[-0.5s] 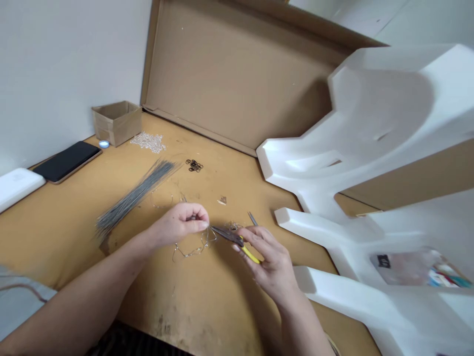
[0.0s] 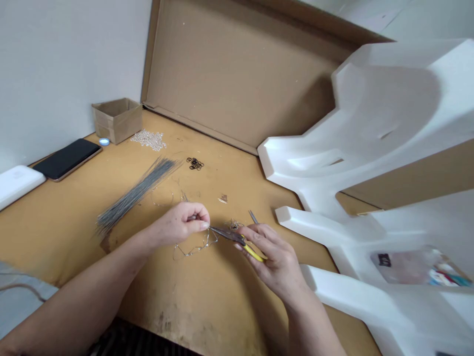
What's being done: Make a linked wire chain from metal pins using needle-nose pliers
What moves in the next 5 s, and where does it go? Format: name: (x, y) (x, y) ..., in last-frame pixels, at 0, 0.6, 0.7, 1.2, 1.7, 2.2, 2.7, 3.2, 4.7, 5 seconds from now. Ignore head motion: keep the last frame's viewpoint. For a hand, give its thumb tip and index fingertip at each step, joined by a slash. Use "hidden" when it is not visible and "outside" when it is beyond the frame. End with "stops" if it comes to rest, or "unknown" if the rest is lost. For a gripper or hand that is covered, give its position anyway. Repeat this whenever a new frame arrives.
yellow-handled needle-nose pliers: (241, 241) (244, 242) (243, 243) (243, 243) (243, 242) (243, 243) (242, 247) (243, 254) (240, 247) (240, 246)
linked wire chain: (200, 243) (204, 240) (204, 240) (205, 240) (205, 240) (206, 241) (207, 241) (211, 245) (205, 240) (206, 240)
right hand: (240, 241)/(232, 233) (250, 240)/(240, 234) (250, 241)/(240, 235) (252, 240)/(241, 235) (253, 241)/(239, 235) (252, 241)/(241, 236) (242, 245)/(230, 245) (233, 259)/(243, 273) (237, 248)/(229, 248) (237, 246)/(229, 246)

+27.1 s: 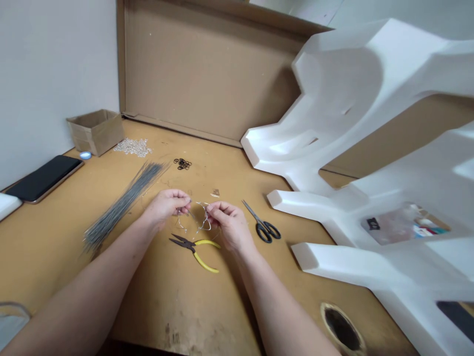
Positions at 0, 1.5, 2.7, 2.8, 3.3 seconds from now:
linked wire chain: (198, 224) (197, 221) (196, 227) (196, 228) (197, 236)
left hand: (191, 199)/(188, 202) (192, 196)/(187, 199) (196, 203)/(190, 204) (196, 202)/(190, 204) (200, 211)/(195, 213)

